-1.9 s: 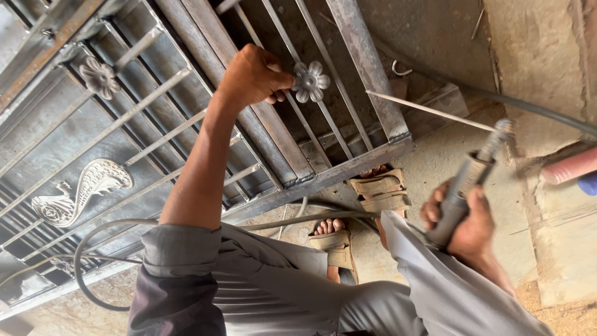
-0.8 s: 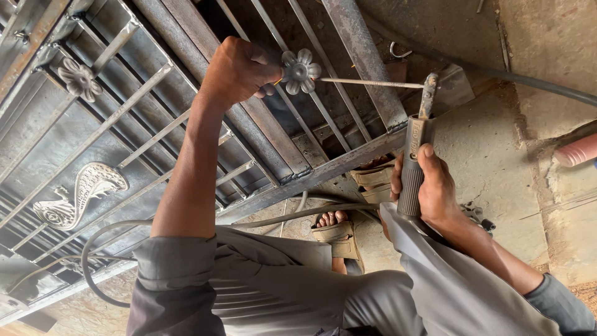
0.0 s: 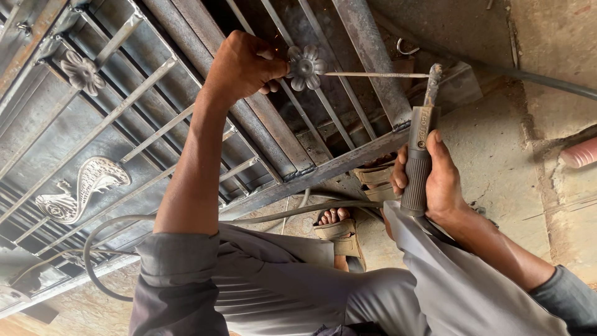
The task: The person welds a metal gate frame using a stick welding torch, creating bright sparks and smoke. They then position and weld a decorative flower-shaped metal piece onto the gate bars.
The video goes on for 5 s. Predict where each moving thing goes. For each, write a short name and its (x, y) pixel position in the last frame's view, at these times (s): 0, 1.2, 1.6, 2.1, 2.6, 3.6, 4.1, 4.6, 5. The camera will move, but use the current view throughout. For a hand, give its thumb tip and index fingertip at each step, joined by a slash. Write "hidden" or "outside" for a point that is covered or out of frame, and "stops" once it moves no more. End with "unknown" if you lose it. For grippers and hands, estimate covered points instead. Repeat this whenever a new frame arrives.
welding electrode holder with rod: (421, 149) (425, 148) (425, 147) (430, 146) (441, 137) (531, 115) (574, 96) (576, 84) outside
metal flower ornament: (305, 68) (308, 66) (309, 66) (312, 65) (315, 63) (314, 64) (315, 65) (319, 70) (319, 70)
left hand: (287, 64)/(282, 66) (288, 58)/(284, 61) (290, 63)/(287, 65) (307, 55)/(298, 62) (315, 54)/(304, 65) (308, 54)/(304, 56) (322, 36)/(312, 54) (327, 21)/(316, 42) outside
right hand: (442, 132)/(404, 158) (445, 131)/(410, 159) (446, 131)/(409, 158) (453, 124)/(416, 154) (467, 115)/(428, 147) (560, 118)/(505, 123) outside/(534, 123) outside/(542, 88) outside/(592, 71)

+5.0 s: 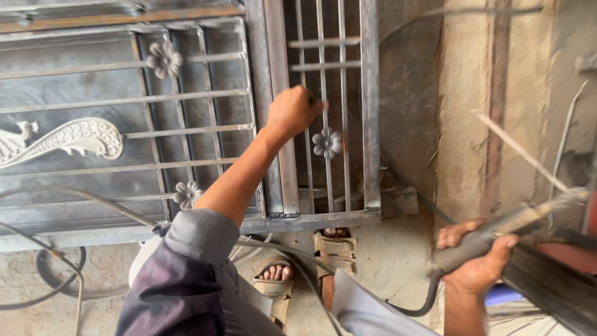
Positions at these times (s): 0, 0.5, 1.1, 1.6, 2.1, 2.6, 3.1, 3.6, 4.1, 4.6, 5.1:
welding electrode holder with rod: (499, 230) (578, 234) hidden hidden hidden hidden hidden hidden hidden outside outside
grey welding cable: (275, 247) (342, 275) outside outside hidden hidden hidden hidden hidden outside outside
left hand: (341, 97)/(323, 99) outside/(428, 292) outside unknown
right hand: (533, 226)/(475, 216) (594, 194)/(549, 216) unknown

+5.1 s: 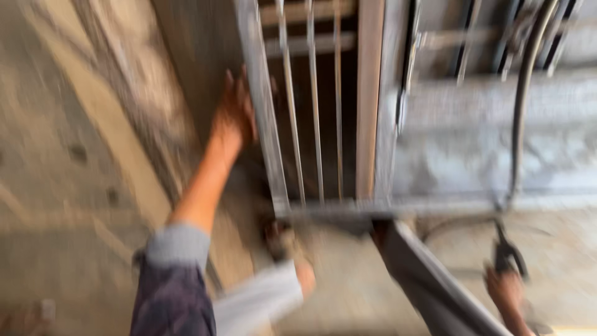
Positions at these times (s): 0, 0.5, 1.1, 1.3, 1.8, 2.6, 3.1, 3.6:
welding electrode holder with rod: (506, 254) (494, 233) hidden hidden hidden hidden hidden hidden
grey welding cable: (519, 121) (517, 79) (485, 154) stops
metal flower ornament: hidden (251, 94) (330, 119) (328, 116) (325, 117) (330, 117) (326, 121) (327, 127)
left hand: (287, 98)/(283, 58) (254, 89)/(260, 75) (326, 107)/(330, 105) (322, 100)/(322, 97) (318, 101)/(316, 93) (323, 119)/(325, 98) (323, 121)/(323, 103) (324, 122)/(322, 108)
right hand: (474, 240)/(493, 250) (478, 218)/(487, 219) (342, 124)/(344, 96) (337, 127)/(334, 94) (334, 117)/(337, 90) (338, 126)/(339, 117) (337, 126)/(337, 120) (338, 133)/(340, 124)

